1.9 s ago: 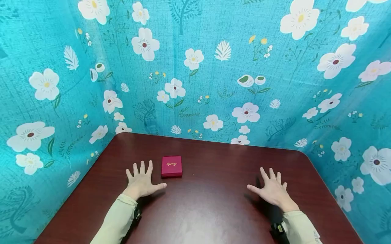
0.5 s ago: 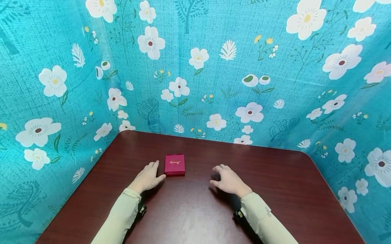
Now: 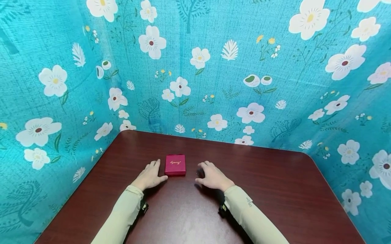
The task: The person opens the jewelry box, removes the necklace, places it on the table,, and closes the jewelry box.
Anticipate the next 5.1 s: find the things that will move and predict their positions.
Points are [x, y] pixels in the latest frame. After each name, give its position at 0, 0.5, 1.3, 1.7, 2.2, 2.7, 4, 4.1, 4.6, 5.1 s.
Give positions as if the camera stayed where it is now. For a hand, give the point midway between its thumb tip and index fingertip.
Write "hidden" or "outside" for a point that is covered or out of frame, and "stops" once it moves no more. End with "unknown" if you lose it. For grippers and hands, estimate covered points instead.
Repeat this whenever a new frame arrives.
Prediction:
red jewelry box lid with gold lettering: [175, 163] [175, 163] [174, 164] [174, 165] [176, 169] [179, 172] [186, 177] [186, 177] [190, 179] [195, 180]
red jewelry box base: [175, 174] [175, 174] [174, 174] [174, 176] [176, 180] [178, 183] [185, 189] [185, 189] [189, 191] [195, 192]
left hand: [166, 168] [169, 166] [171, 166] [170, 169] [172, 172] [174, 174] [181, 179] [182, 179] [185, 181] [190, 183]
right hand: [200, 173] [191, 167] [183, 164] [183, 167] [185, 170] [186, 175] [194, 179] [195, 179] [198, 182] [203, 184]

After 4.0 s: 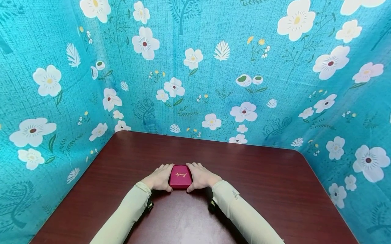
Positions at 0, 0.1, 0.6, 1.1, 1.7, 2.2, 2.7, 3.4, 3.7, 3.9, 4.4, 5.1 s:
red jewelry box lid with gold lettering: [181, 176] [181, 175] [185, 177] [190, 179] [195, 177] [198, 173] [201, 172] stops
red jewelry box base: [180, 187] [180, 187] [184, 189] [190, 190] [195, 189] [197, 185] stops
left hand: [176, 178] [177, 178] [180, 180] [185, 182] [190, 177] [192, 174] [195, 173] stops
right hand: [189, 177] [190, 177] [193, 180] [198, 182] [203, 180] [207, 177] stops

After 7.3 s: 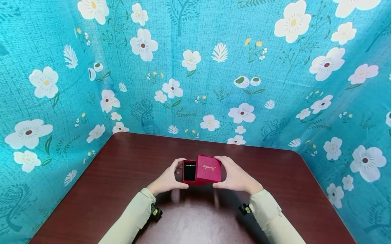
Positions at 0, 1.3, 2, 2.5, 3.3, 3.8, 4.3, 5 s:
red jewelry box lid with gold lettering: [209, 169] [226, 172] [233, 175] [237, 177] [242, 181] stops
red jewelry box base: [192, 176] [190, 176] [187, 177] [186, 179] [185, 182] [183, 182] stops
black foam insert pad: [190, 171] [190, 173] [187, 174] [187, 176] [185, 179] [184, 179] stops
thin silver necklace: [191, 165] [189, 167] [187, 168] [186, 170] [185, 173] stops
left hand: [191, 173] [186, 174] [184, 175] [184, 177] [183, 178] [182, 179] [181, 181] [181, 183]
right hand: [217, 173] [235, 176] [242, 178] [246, 181] [251, 184] [252, 186] stops

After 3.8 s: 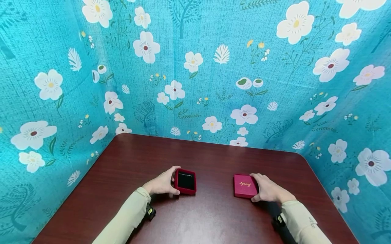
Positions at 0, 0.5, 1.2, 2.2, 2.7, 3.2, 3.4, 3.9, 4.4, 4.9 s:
right hand: [254, 188] [254, 189] [254, 190] [243, 180] [223, 178] [202, 181] [197, 181] stops

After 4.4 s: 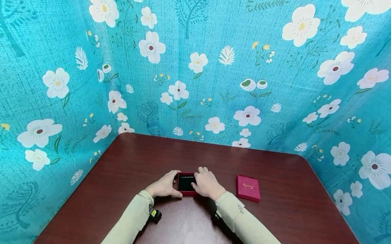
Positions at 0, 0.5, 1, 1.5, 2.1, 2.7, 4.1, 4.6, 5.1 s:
right hand: [197, 182] [197, 181] [198, 179] [198, 178] [198, 179] [197, 178] [197, 174] stops

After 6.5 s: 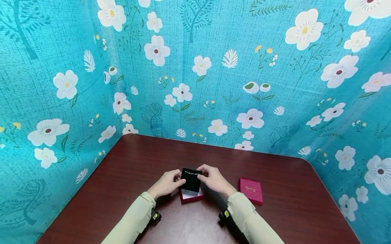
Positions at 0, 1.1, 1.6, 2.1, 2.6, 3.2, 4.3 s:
right hand: [200, 174] [198, 172] [196, 173] [195, 175] [196, 173] [196, 172] [202, 167]

